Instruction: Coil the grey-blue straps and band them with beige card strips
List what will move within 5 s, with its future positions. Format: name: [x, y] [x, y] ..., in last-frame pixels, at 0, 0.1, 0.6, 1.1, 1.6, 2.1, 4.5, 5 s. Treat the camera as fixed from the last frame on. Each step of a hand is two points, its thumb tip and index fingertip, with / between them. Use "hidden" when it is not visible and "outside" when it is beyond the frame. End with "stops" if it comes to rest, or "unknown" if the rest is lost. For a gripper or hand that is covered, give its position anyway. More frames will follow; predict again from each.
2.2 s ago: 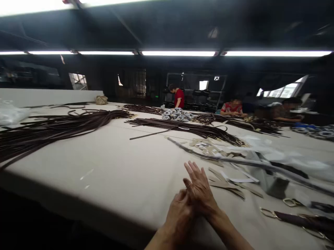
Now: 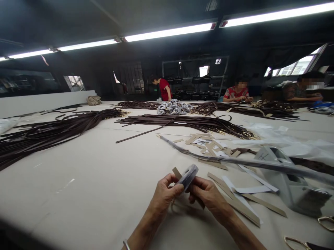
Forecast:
grey-blue strap with gold clasps: [187, 178] [185, 178] [186, 179] [186, 185] [185, 185] [188, 184] [196, 188] [192, 183]
beige card strip: [189, 188] [187, 188] [183, 189] [186, 189] [186, 191] [187, 191] [188, 188] [182, 185]
left hand: [185, 185]/[183, 179] [184, 183]/[182, 179] [184, 189]/[181, 187] [182, 202]/[187, 195] [187, 200]/[186, 196] [184, 200]/[187, 192] [188, 188]/[187, 189] [184, 186]/[185, 183]
right hand: [188, 183]/[185, 185] [188, 182]/[187, 182] [188, 193]/[183, 197] [187, 193]/[192, 196] [190, 195]/[188, 185] [193, 190]/[189, 192] [304, 176]/[304, 184] [323, 208]/[325, 211]

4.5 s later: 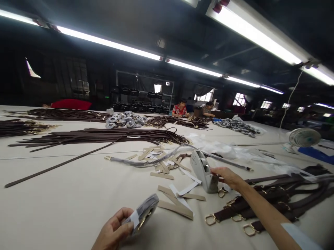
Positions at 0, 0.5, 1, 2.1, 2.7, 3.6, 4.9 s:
grey-blue strap with gold clasps: [145, 213] [139, 211] [133, 208] outside hidden hidden hidden
grey-blue strap with gold clasps: [180, 148] [180, 148] [180, 148] [180, 148] [180, 148] [169, 154] outside
beige card strip: [134, 219] [129, 216] [130, 219] hidden outside hidden hidden
left hand: [135, 218]/[135, 220] [130, 219]/[133, 214] [131, 223]/[128, 219] [147, 246]/outside [144, 232]/[149, 224] [127, 211]/[137, 214] unknown
right hand: [211, 169]/[212, 174] [219, 187]/[220, 188] [130, 235]/[133, 239] outside/[145, 244] outside [147, 167]/[144, 166] outside/[151, 244]

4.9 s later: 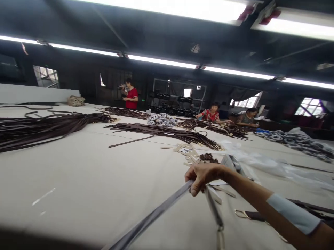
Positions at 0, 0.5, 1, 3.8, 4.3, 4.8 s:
grey-blue strap with gold clasps: [175, 198] [184, 245] outside hidden hidden outside
right hand: [194, 196]/[192, 190] [211, 230]/[203, 230] [191, 244]/outside unknown

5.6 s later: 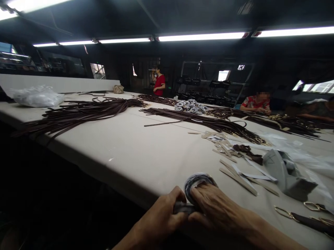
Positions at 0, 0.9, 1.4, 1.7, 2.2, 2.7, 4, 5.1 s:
grey-blue strap with gold clasps: [197, 191] [205, 205] [199, 185] [201, 183] [201, 182] [201, 181] [193, 167] [199, 176]
beige card strip: hidden hidden hidden [261, 176] [261, 176] [252, 175] [218, 176] [208, 187]
left hand: [189, 220]/[188, 208] [195, 211]/[202, 202] [196, 200]/[199, 194] [197, 196]/[203, 194] [195, 192]/[201, 192] [198, 193]/[201, 192] [190, 170]/[190, 171] [197, 182]/[197, 181]
right hand: [194, 215]/[195, 208] [215, 236]/[215, 240] [207, 199]/[200, 198] [215, 171]/[205, 164] [203, 164]/[200, 160] [261, 178]/[256, 180] [223, 178]/[223, 187] [212, 195]/[204, 184]

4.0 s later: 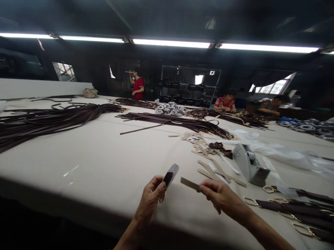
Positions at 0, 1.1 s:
grey-blue strap with gold clasps: [170, 177] [175, 186]
beige card strip: [192, 185] [179, 203]
left hand: [166, 181]/[167, 181] [173, 194]/[173, 193]
right hand: [199, 183]/[200, 192] [188, 207]/[181, 195]

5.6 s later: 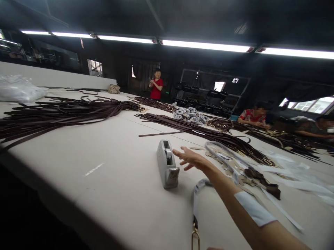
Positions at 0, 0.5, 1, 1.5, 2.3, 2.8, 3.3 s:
grey-blue strap with gold clasps: hidden hidden outside [131, 238] [161, 229] [182, 243] outside
beige card strip: hidden hidden outside outside [163, 249] outside hidden
right hand: [171, 151]/[181, 147] [169, 171]/[178, 153] [178, 177]/[174, 183] [181, 183]/[180, 184] outside outside/[193, 242] outside

